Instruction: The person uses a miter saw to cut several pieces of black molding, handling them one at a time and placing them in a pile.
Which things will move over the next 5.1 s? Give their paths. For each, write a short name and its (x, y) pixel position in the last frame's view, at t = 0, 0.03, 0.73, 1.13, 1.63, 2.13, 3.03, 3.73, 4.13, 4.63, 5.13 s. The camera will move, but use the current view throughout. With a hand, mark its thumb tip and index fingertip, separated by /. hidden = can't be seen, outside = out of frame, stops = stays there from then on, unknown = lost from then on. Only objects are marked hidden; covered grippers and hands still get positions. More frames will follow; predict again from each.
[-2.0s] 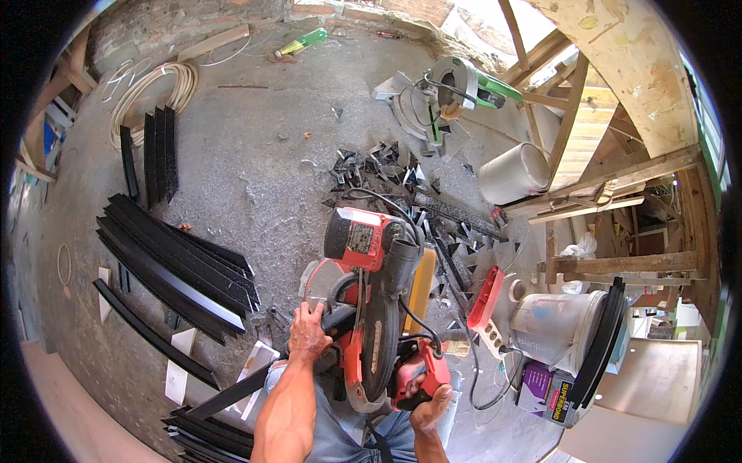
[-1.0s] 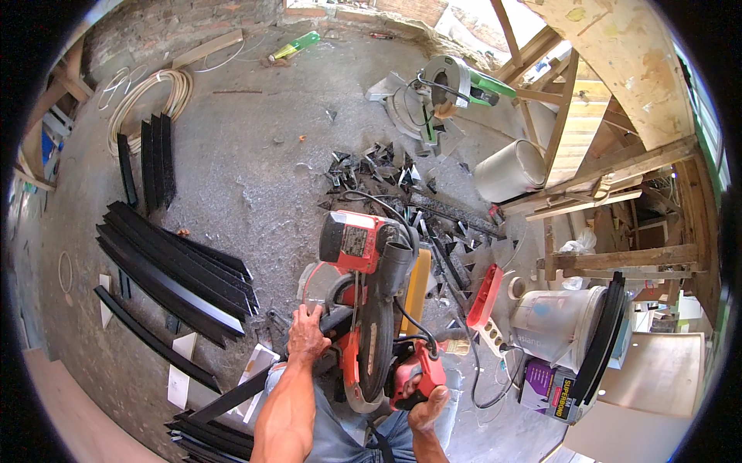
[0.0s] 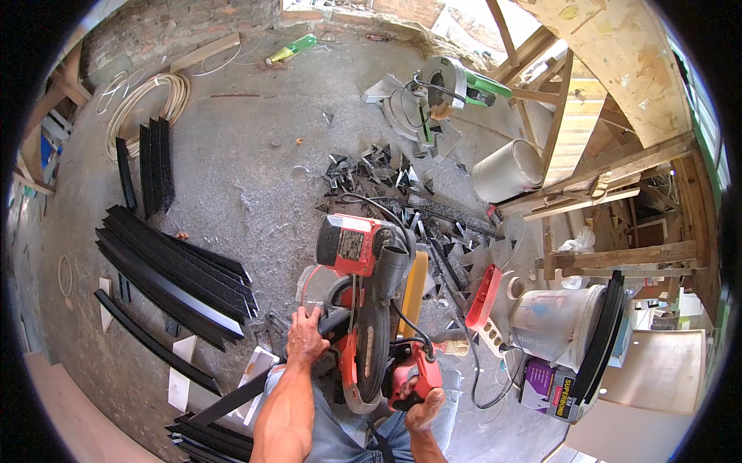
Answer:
black molding strip: (269, 376) (269, 376) (268, 377) (268, 377) (268, 378) (267, 378) (262, 381) (259, 381) (257, 380) (321, 320) (313, 318)
left hand: (324, 341)/(319, 313) (324, 341)/(319, 313) (323, 342)/(319, 313) (322, 342)/(318, 312) (322, 342)/(319, 312) (323, 341)/(319, 313) (319, 342)/(316, 314) (318, 342)/(316, 313) (316, 340)/(314, 311) (315, 336)/(314, 312) (309, 329)/(308, 309)
right hand: (445, 395)/(408, 383) (444, 395)/(408, 383) (441, 397)/(405, 385) (440, 397)/(405, 385) (435, 399)/(406, 385) (434, 399)/(405, 384) (433, 400)/(401, 385) (428, 401)/(398, 386) (426, 400)/(399, 382) (415, 397)/(391, 381) (402, 393)/(392, 376)

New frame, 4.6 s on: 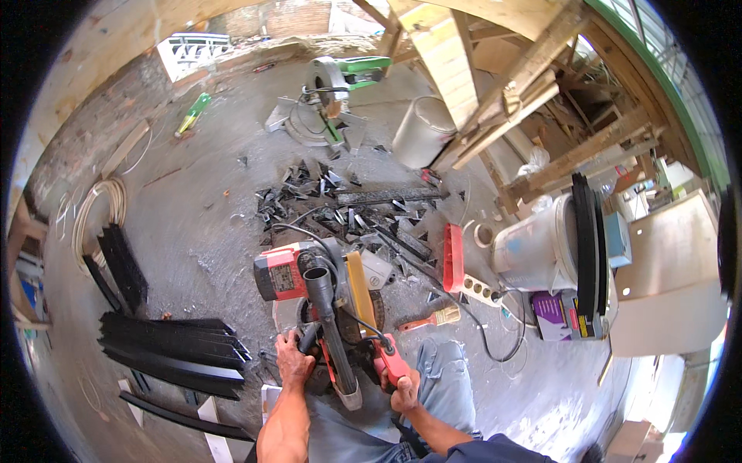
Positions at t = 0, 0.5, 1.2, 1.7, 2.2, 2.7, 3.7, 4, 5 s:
red miter saw: (329, 324) (331, 321) (333, 331) (338, 333) (334, 325) (330, 314) (329, 275) (329, 280) (336, 275)
black molding strip: (306, 341) (329, 355) (335, 403) (329, 411) (352, 429) (325, 437) outside hidden outside
left hand: (307, 358)/(297, 337) (300, 354)/(291, 336) (297, 343)/(291, 330) (299, 335)/(290, 325) (303, 342)/(279, 334) (284, 406)/(269, 391) outside outside (184, 430)/(172, 430)
right hand: (406, 379)/(383, 372) (390, 380)/(379, 368) (370, 367)/(380, 356) (367, 304)/(381, 300) (350, 222)/(352, 215) (336, 192)/(345, 189) (374, 157)/(388, 175) (376, 160)/(383, 179) (386, 154)/(398, 169)

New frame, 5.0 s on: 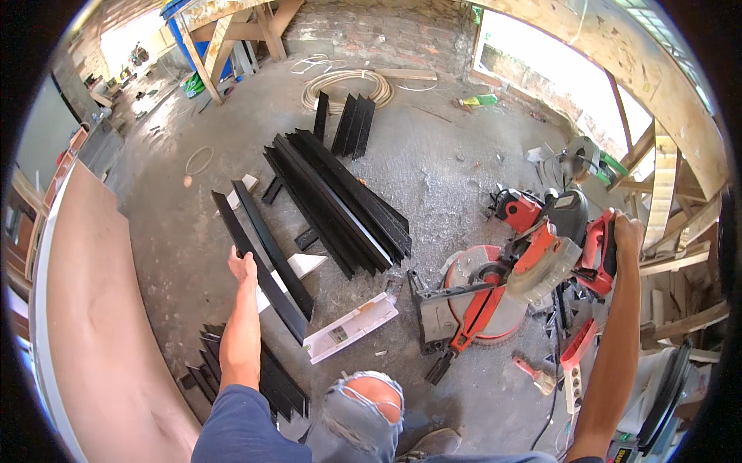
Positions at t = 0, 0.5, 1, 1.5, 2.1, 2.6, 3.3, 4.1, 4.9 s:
black molding strip: hidden (308, 216) (307, 211) (310, 217) (278, 236) stops
black molding strip: hidden hidden hidden hidden hidden hidden (323, 208) (320, 210) (262, 248)
left hand: (248, 254)/(237, 243) (275, 241)/(262, 239) (344, 215)/(336, 227) (333, 222)/(333, 234) (306, 250)/(288, 254) (334, 235)/(313, 241) (311, 241)/(288, 245) (346, 225)/(337, 230) (283, 265)/(280, 265)
right hand: (616, 208)/(614, 225) (615, 211)/(611, 232) (611, 217)/(614, 242) stops

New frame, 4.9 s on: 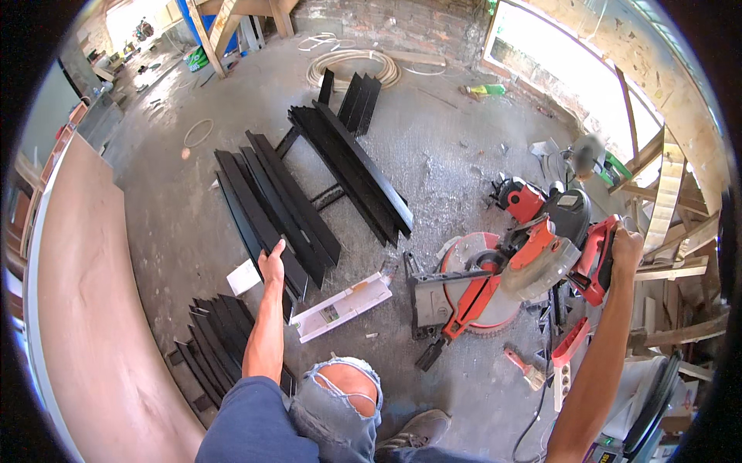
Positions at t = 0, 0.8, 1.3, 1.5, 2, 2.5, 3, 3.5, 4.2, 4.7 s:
black molding strip: (285, 218) (282, 210) (285, 213) (284, 204) (288, 202) hidden hidden hidden hidden hidden
black molding strip: (342, 179) (342, 179) (342, 179) (342, 179) (343, 179) (294, 179) (273, 209) (277, 207) (277, 207) hidden
black molding strip: hidden (358, 174) (358, 174) (358, 174) (358, 174) (358, 174) (358, 174) (358, 174) (352, 166) (277, 201)
left hand: (281, 241)/(277, 241) (310, 223)/(289, 215) (302, 225)/(285, 226) (308, 222)/(295, 216) (373, 195)/(360, 204) (313, 201)/(313, 200) (291, 229)/(272, 229) (380, 194)/(363, 202) (388, 199)/(379, 206) (310, 227)/(291, 232)

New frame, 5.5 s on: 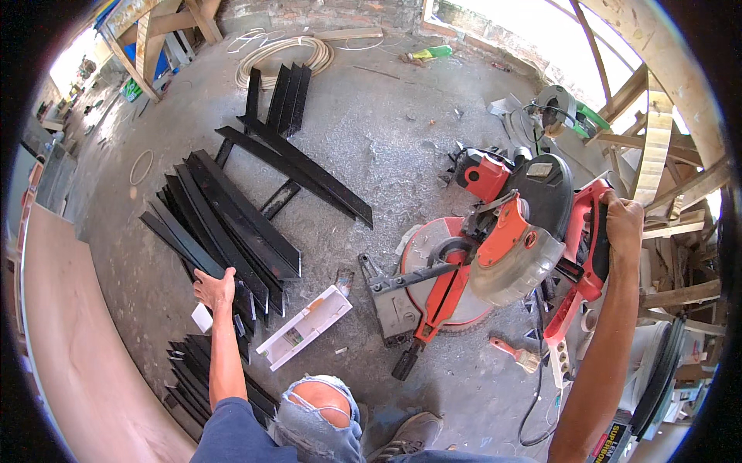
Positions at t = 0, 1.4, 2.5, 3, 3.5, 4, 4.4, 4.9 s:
red miter saw: (493, 249) (493, 250) (492, 259) (510, 293) (527, 274) (523, 254) (540, 250) (530, 256)
black molding strip: (199, 264) (170, 260) (170, 260) hidden hidden hidden hidden hidden
black molding strip: (311, 169) (236, 183) (239, 208) hidden hidden hidden hidden hidden
left hand: (231, 272)/(194, 270) (265, 217)/(243, 222) (238, 248)/(213, 248) (328, 438)/(316, 392) outside/(346, 451) outside outside (533, 435)/(533, 378)
right hand: (606, 189)/(598, 206) (600, 181)/(597, 212) (597, 199)/(591, 217) (546, 264)/(565, 270) (560, 210)/(568, 216) (544, 206)/(559, 207) (558, 208)/(568, 216) (536, 214)/(541, 227)

